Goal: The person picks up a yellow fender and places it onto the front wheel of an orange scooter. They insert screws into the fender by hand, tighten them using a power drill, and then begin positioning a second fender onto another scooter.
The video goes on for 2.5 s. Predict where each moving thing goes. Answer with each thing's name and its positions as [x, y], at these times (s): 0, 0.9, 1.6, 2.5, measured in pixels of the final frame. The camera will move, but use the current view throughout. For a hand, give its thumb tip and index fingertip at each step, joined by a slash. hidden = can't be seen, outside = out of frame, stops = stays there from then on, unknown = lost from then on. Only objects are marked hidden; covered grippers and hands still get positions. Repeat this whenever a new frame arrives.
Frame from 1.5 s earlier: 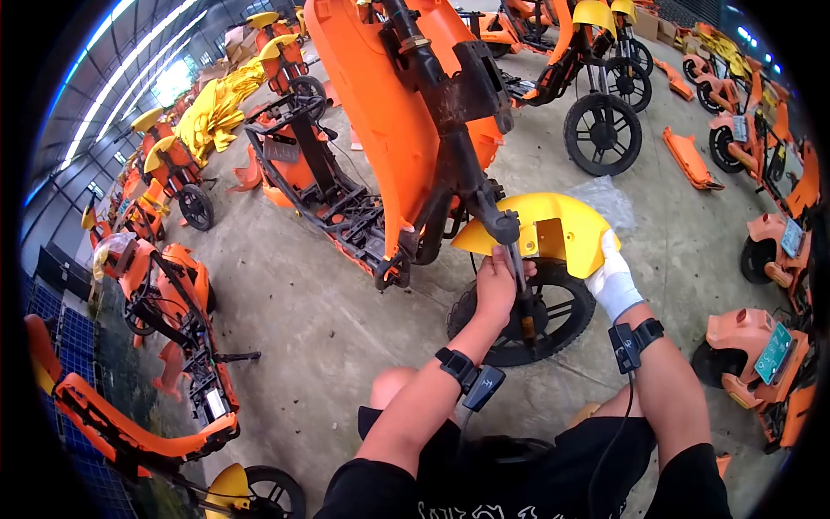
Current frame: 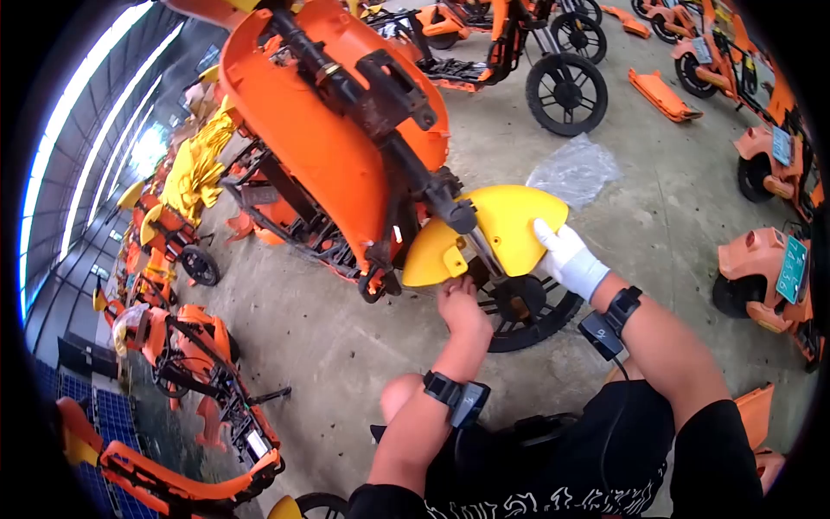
yellow plastic front fender: [490, 230] [500, 243] [507, 248] [501, 253]
left hand: [448, 277]/[452, 268] [440, 288]/[452, 285] [445, 289]/[461, 291] [468, 278]/[489, 289]
right hand: [538, 219]/[524, 212] [549, 237]/[537, 228] [549, 254]/[542, 257] [554, 264]/[550, 266]

